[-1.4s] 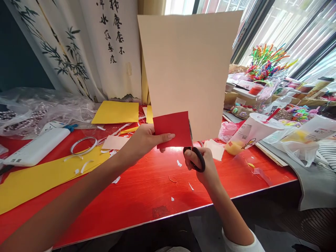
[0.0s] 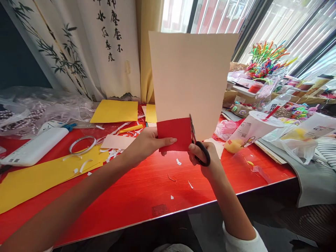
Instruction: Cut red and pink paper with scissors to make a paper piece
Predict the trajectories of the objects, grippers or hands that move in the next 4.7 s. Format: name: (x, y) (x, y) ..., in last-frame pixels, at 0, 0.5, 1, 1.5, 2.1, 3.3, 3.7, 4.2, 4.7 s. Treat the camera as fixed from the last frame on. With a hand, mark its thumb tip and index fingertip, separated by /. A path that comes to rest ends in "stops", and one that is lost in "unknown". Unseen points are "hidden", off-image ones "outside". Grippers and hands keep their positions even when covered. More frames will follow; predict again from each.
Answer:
red paper rectangle: (174, 134) (164, 137) (161, 147) (159, 152) (157, 159) (159, 114) (158, 120) (150, 114) (148, 108)
black-handled scissors: (196, 143) (196, 149) (197, 159) (198, 164) (194, 129) (182, 92) (176, 100) (210, 116) (178, 144)
large pale pink paper sheet: (192, 84) (192, 106) (185, 140) (182, 138) (169, 175) (176, 139) (179, 136) (177, 127) (186, 112)
left hand: (180, 140)/(167, 148) (163, 144)/(152, 147) (156, 152)/(151, 153) (154, 157)/(153, 156) (150, 163)/(146, 163) (160, 129)/(161, 122) (163, 130)/(164, 124) (155, 121)/(156, 114) (155, 116)/(154, 110)
right hand: (186, 143)/(194, 162) (188, 153)/(197, 167) (194, 168)/(202, 175) (190, 171)/(204, 180) (175, 152)/(174, 134) (169, 111)/(178, 103) (168, 112)/(173, 107) (191, 121)/(188, 124) (169, 143)/(173, 160)

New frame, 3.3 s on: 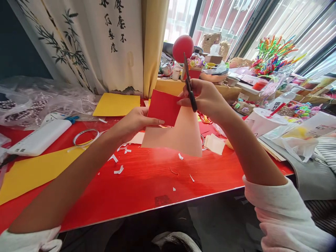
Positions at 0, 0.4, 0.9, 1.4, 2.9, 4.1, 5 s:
red paper rectangle: (165, 108) (163, 114) (156, 107) (154, 101) (159, 105) (160, 108) (163, 112)
black-handled scissors: (189, 85) (183, 93) (221, 109) (183, 138) (182, 134) (183, 132) (184, 130)
large pale pink paper sheet: (181, 133) (184, 130) (183, 121) (193, 106) (200, 108) (195, 110) (179, 120)
left hand: (166, 122)/(167, 115) (169, 123)/(169, 118) (161, 114)/(161, 107) (161, 109)/(160, 103) (167, 112)/(165, 106) (169, 117)/(168, 113) (170, 122)/(169, 119)
right hand: (175, 104)/(185, 97) (174, 106)/(179, 101) (200, 114)/(195, 118) (175, 137)/(177, 153) (172, 133)/(181, 151) (173, 129)/(182, 149) (176, 127)/(180, 147)

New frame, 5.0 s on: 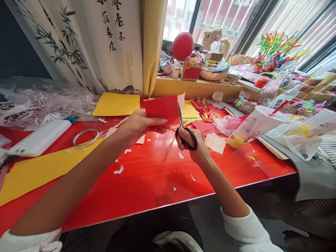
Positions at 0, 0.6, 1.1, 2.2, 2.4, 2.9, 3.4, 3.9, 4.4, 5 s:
red paper rectangle: (162, 111) (163, 112) (163, 113) (156, 115) (160, 124) (168, 132) (158, 120) (158, 122) (155, 121) (139, 124)
black-handled scissors: (184, 130) (184, 128) (184, 127) (166, 149) (161, 155) (159, 157) (159, 157) (159, 157) (159, 157) (160, 154)
large pale pink paper sheet: (178, 119) (181, 110) (167, 139) (159, 152) stops
small pale pink paper rectangle: hidden hidden hidden hidden hidden hidden (209, 136) (216, 142) stops
left hand: (169, 121)/(169, 118) (170, 121)/(169, 119) (169, 122)/(169, 120) (160, 123)/(155, 122) (164, 130)/(162, 130) (167, 139)/(168, 135) (160, 125)/(155, 126) (159, 126)/(154, 127) (155, 123)/(148, 125) (141, 122)/(136, 123)
right hand: (176, 127)/(180, 146) (175, 125)/(183, 146) (177, 124)/(182, 144) (169, 154)/(166, 149) (166, 164)/(161, 146) (172, 137)/(167, 133) (212, 136)/(211, 136) (219, 143)/(222, 146) (166, 169)/(162, 151) (165, 158)/(162, 152)

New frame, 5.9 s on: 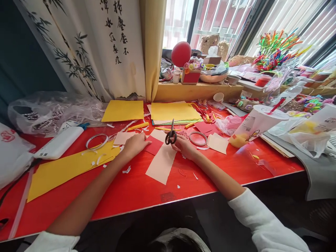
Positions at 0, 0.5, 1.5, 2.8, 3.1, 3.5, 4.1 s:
red paper rectangle: (153, 145) (154, 147) (145, 119) (143, 114) (146, 117) (149, 117) (143, 113)
black-handled scissors: (171, 134) (171, 136) (189, 123) (165, 131) (167, 132) (170, 132) (218, 116)
large pale pink paper sheet: (163, 155) (166, 157) (161, 107) (153, 94) (153, 98) (157, 100) (147, 93)
left hand: (150, 140)/(145, 140) (153, 144)/(148, 142) (142, 116)/(140, 118) (141, 115)/(136, 122) (145, 117)/(141, 121) (149, 119)/(148, 123) (141, 114)/(140, 117)
right hand: (171, 138)/(165, 133) (171, 139)/(164, 134) (186, 126)/(183, 120) (162, 120)/(160, 123) (162, 122)/(166, 123) (169, 120)/(166, 123) (216, 105)/(213, 106)

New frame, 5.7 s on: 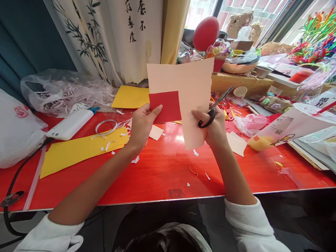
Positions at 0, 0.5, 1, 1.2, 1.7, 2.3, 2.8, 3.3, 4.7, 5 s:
red paper rectangle: (165, 106) (164, 107) (161, 103) (160, 102) (161, 104) (162, 106) (162, 106) (163, 107) (170, 114) (171, 116)
black-handled scissors: (213, 109) (215, 110) (182, 145) (187, 135) (185, 134) (185, 134) (183, 133) (184, 133) (188, 131) (189, 131)
large pale pink paper sheet: (187, 90) (184, 89) (181, 81) (180, 78) (182, 80) (182, 82) (181, 82) (181, 84) (187, 92) (188, 94)
right hand: (195, 111)/(200, 107) (201, 107)/(204, 105) (171, 147)/(167, 146) (176, 132)/(171, 137) (174, 131)/(171, 136) (175, 130)/(173, 141) (174, 130)/(180, 143) (174, 130)/(180, 144) (179, 126)/(178, 136) (181, 125)/(181, 137)

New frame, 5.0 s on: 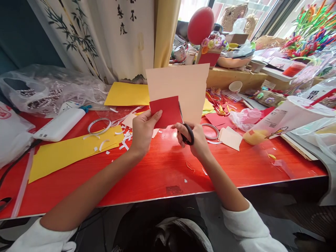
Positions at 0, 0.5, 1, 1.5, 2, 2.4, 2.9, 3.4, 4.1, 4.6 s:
red paper rectangle: (166, 113) (167, 113) (168, 116) (169, 117) (170, 118) (169, 117) (155, 118) (152, 123) (153, 127) (152, 127)
black-handled scissors: (184, 127) (185, 127) (187, 126) (187, 124) (188, 124) (189, 125) (186, 130) (182, 134) (181, 137) (180, 139)
large pale pink paper sheet: (183, 88) (182, 90) (184, 93) (185, 94) (187, 97) (188, 99) (179, 110) (176, 113) (174, 119) (172, 119)
left hand: (164, 110)/(165, 115) (166, 112)/(167, 114) (168, 114)/(168, 113) (168, 115)/(170, 116) (168, 117)/(170, 116) (168, 115)/(169, 115) (156, 117)/(158, 116) (153, 122)/(151, 122) (152, 127)/(152, 124) (151, 126)/(152, 128)
right hand: (176, 121)/(176, 133) (176, 122)/(181, 135) (178, 122)/(184, 135) (181, 120)/(185, 139) (179, 120)/(188, 134) (179, 123)/(184, 132) (177, 133)/(182, 140) (173, 137)/(177, 144) (172, 142)/(179, 147) (169, 143)/(179, 148)

